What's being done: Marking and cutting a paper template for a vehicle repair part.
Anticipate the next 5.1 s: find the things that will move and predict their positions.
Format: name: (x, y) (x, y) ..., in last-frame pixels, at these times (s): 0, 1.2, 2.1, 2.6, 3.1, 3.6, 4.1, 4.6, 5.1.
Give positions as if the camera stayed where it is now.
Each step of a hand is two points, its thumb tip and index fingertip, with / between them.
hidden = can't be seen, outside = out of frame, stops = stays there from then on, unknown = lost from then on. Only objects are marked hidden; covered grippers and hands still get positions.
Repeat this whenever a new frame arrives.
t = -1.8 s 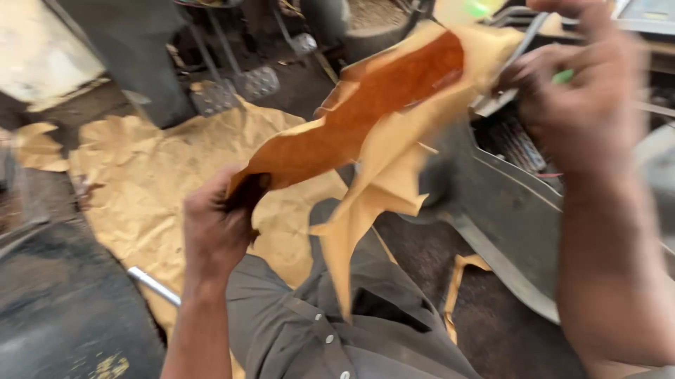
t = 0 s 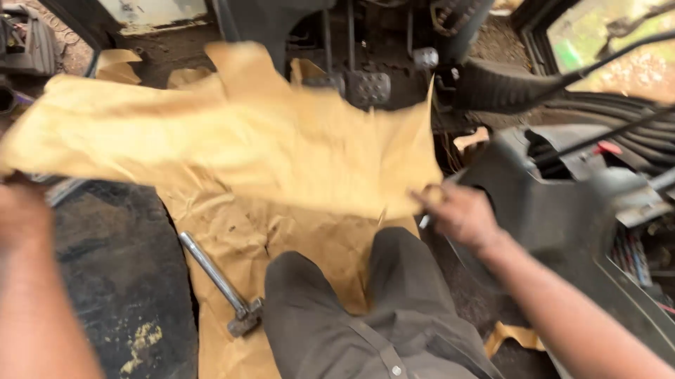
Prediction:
large cut piece of brown paper: (243, 142) (252, 159) (293, 182) stops
green-handled knife: (425, 220) (360, 188) stops
right hand: (437, 209)/(410, 187) (361, 197)/(357, 181) (360, 205)/(353, 166) (365, 205)/(357, 166) (365, 204)/(356, 165) (364, 201)/(353, 161) (364, 209)/(353, 167) stops

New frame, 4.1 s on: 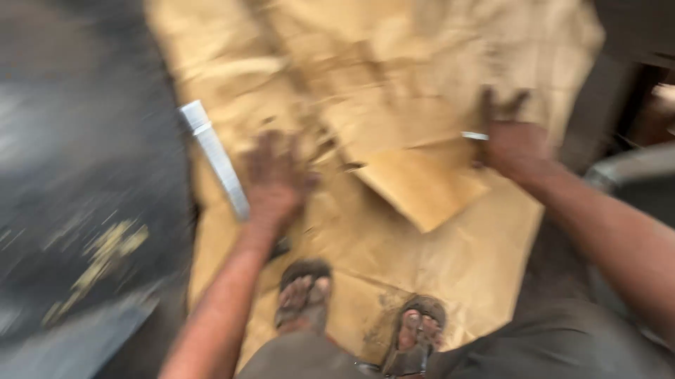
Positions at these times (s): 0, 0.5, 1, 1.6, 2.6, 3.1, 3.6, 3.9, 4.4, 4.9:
large cut piece of brown paper: (380, 84) (380, 84) (380, 84) (380, 84) (380, 84) (380, 84) (380, 84) (380, 84) (397, 92) (411, 108)
green-handled knife: (476, 136) (474, 138) (474, 132) (484, 136) (404, 259) (398, 266) (408, 263) stops
red-handled scissors: hidden hidden hidden (249, 340) (261, 311) (282, 317) (282, 317) (282, 317) hidden hidden
small blue and white box: hidden hidden hidden hidden outside outside (247, 303) (403, 241) (472, 313) (547, 265)
large grey metal console cover: (638, 189) (638, 189) (638, 189) (638, 189) (638, 189) (638, 189) (638, 189) (638, 189) (638, 189) outside
left hand: (312, 179)/(289, 140) (297, 373)/(282, 361) (319, 367)/(310, 357) (240, 351)/(236, 363) (237, 369)/(237, 362) outside (274, 240)/(284, 206) (452, 330)/(471, 296) (394, 210)/(403, 196) (438, 245)/(448, 218)
right hand: (474, 163)/(490, 87) (468, 166)/(490, 85) (470, 163)/(491, 82) (474, 166)/(500, 92) (418, 271)/(410, 258) (415, 278)/(403, 261) (430, 331)/(424, 308) outside/(483, 321) (526, 328)/(514, 319) (619, 289)/(608, 268)

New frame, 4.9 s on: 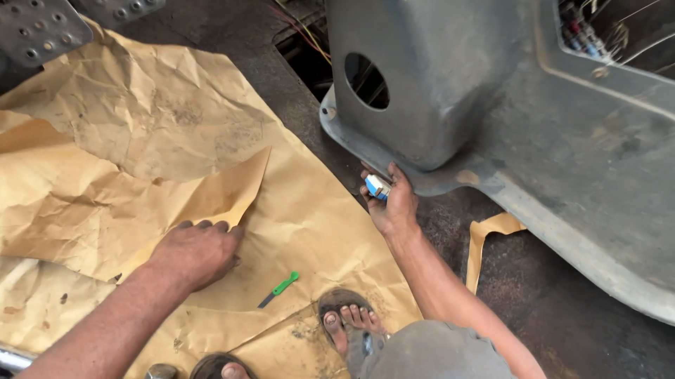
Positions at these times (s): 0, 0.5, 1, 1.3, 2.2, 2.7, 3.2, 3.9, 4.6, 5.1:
large cut piece of brown paper: (105, 205) (169, 201) (189, 199) (205, 209) (233, 231) stops
small blue and white box: (378, 186) (360, 194) (441, 286) (478, 279) (588, 359) outside (637, 337) (576, 339) hidden hidden
large grey metal console cover: (527, 126) (481, 170) (447, 166) (447, 166) (488, 159) (550, 155) (526, 167) (511, 173) (560, 138) (550, 151)
left hand: (234, 260)/(231, 236) (243, 267)/(237, 238) (245, 262)/(237, 230) (288, 210)/(272, 190) (451, 219)/(454, 227) (516, 230)/(505, 234) (488, 238)/(478, 240) (472, 246)/(472, 240) (553, 227)/(555, 239) (533, 232)/(523, 237)
right hand: (393, 161)/(381, 156) (386, 163)/(366, 164) (458, 266)/(456, 258) (497, 267)/(491, 263) (640, 340)/(631, 320) outside outside outside/(609, 291) outside outside

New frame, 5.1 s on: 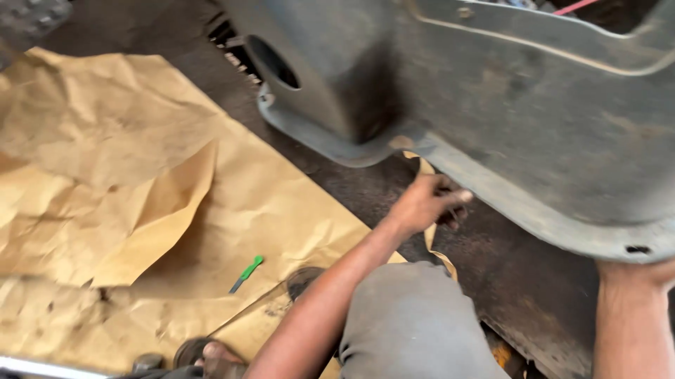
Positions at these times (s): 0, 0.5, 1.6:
large cut piece of brown paper: (95, 221) (95, 221) (34, 216)
large grey metal console cover: (485, 105) (464, 101) (464, 101)
narrow strip of brown paper: (430, 234) (415, 208) hidden
left hand: (463, 190)/(459, 197) (159, 220)/(139, 200) (145, 263)/(143, 242)
right hand: outside (414, 230)/(420, 211) unknown

